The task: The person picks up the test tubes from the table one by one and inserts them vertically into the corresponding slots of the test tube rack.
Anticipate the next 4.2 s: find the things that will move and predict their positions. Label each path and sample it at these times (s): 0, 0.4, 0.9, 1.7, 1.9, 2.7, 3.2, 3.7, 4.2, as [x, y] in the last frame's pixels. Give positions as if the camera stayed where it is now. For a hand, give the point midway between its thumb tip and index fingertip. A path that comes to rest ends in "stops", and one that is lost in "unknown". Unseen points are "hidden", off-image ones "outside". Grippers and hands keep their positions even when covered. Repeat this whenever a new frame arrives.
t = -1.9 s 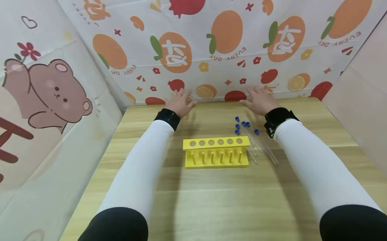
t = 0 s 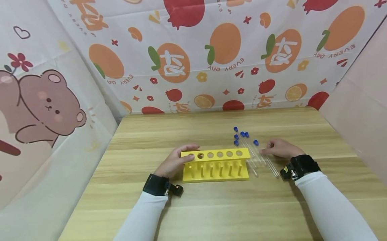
clear test tube with blue cap: [267, 159] [267, 159] [267, 159] [267, 161] [268, 161] [270, 157] [270, 150] [270, 136] [264, 133]
right hand: [255, 152] [255, 154] [258, 154] [258, 152] [258, 153] [258, 152] [260, 143] [260, 131] [255, 124]

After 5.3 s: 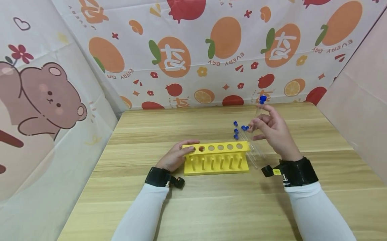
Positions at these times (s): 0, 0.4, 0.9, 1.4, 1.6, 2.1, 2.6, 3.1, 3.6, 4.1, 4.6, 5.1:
clear test tube with blue cap: [255, 120] [250, 124] [247, 127] [246, 128] [247, 127] [244, 133] [243, 139] [242, 141] [241, 143] [240, 145] [240, 146] [239, 148]
right hand: [246, 111] [240, 114] [237, 118] [236, 119] [237, 118] [233, 126] [231, 132] [230, 134] [229, 137] [230, 140] [229, 140] [239, 132]

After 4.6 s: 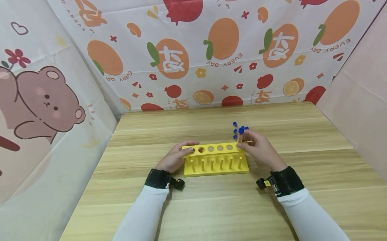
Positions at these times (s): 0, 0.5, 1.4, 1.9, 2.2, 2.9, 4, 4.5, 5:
clear test tube with blue cap: [246, 148] [246, 148] [246, 148] [246, 148] [246, 148] [249, 139] [242, 128] [236, 123] [229, 122]
clear test tube with blue cap: [256, 143] [256, 143] [267, 138] [282, 136] [303, 134] stops
clear test tube with blue cap: hidden [252, 143] [253, 136] [261, 131] [262, 129] [267, 123] stops
clear test tube with blue cap: [244, 137] [244, 137] [246, 132] [253, 130] stops
right hand: [228, 141] [238, 133] [234, 137] [246, 134] [248, 135] [247, 140] [243, 131] [238, 126] [237, 123]

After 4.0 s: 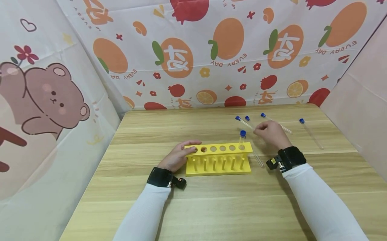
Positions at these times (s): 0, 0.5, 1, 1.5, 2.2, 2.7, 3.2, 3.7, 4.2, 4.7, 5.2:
clear test tube with blue cap: [252, 128] [248, 121] [246, 119] [244, 116] [243, 110] [247, 106] [236, 112] [230, 126] [233, 130] [233, 134] [233, 137]
right hand: [246, 131] [241, 126] [240, 123] [238, 119] [236, 112] [237, 105] [228, 110] [222, 122] [224, 126] [225, 129] [224, 131]

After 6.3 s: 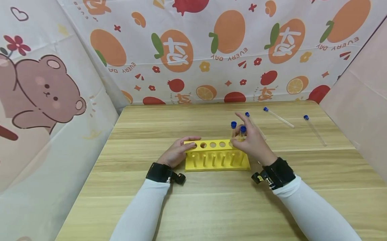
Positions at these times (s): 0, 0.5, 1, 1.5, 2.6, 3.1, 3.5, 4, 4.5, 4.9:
right hand: [223, 126] [224, 128] [223, 129] [222, 130] [224, 128] [256, 101] [277, 105] [289, 124] [299, 127] [305, 128]

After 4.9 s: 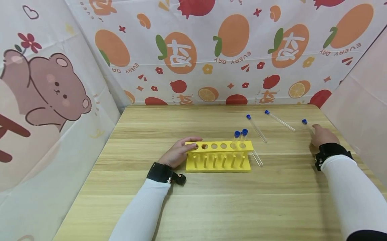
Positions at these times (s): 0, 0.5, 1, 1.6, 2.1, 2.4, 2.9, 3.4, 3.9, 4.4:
clear test tube with blue cap: [316, 133] [317, 130] [314, 115] [275, 102] [248, 100] [237, 104] [232, 111] [228, 124] [227, 129] [226, 135]
right hand: [306, 132] [309, 133] [299, 119] [265, 101] [236, 98] [226, 102] [220, 112] [218, 123] [216, 127] [215, 133]

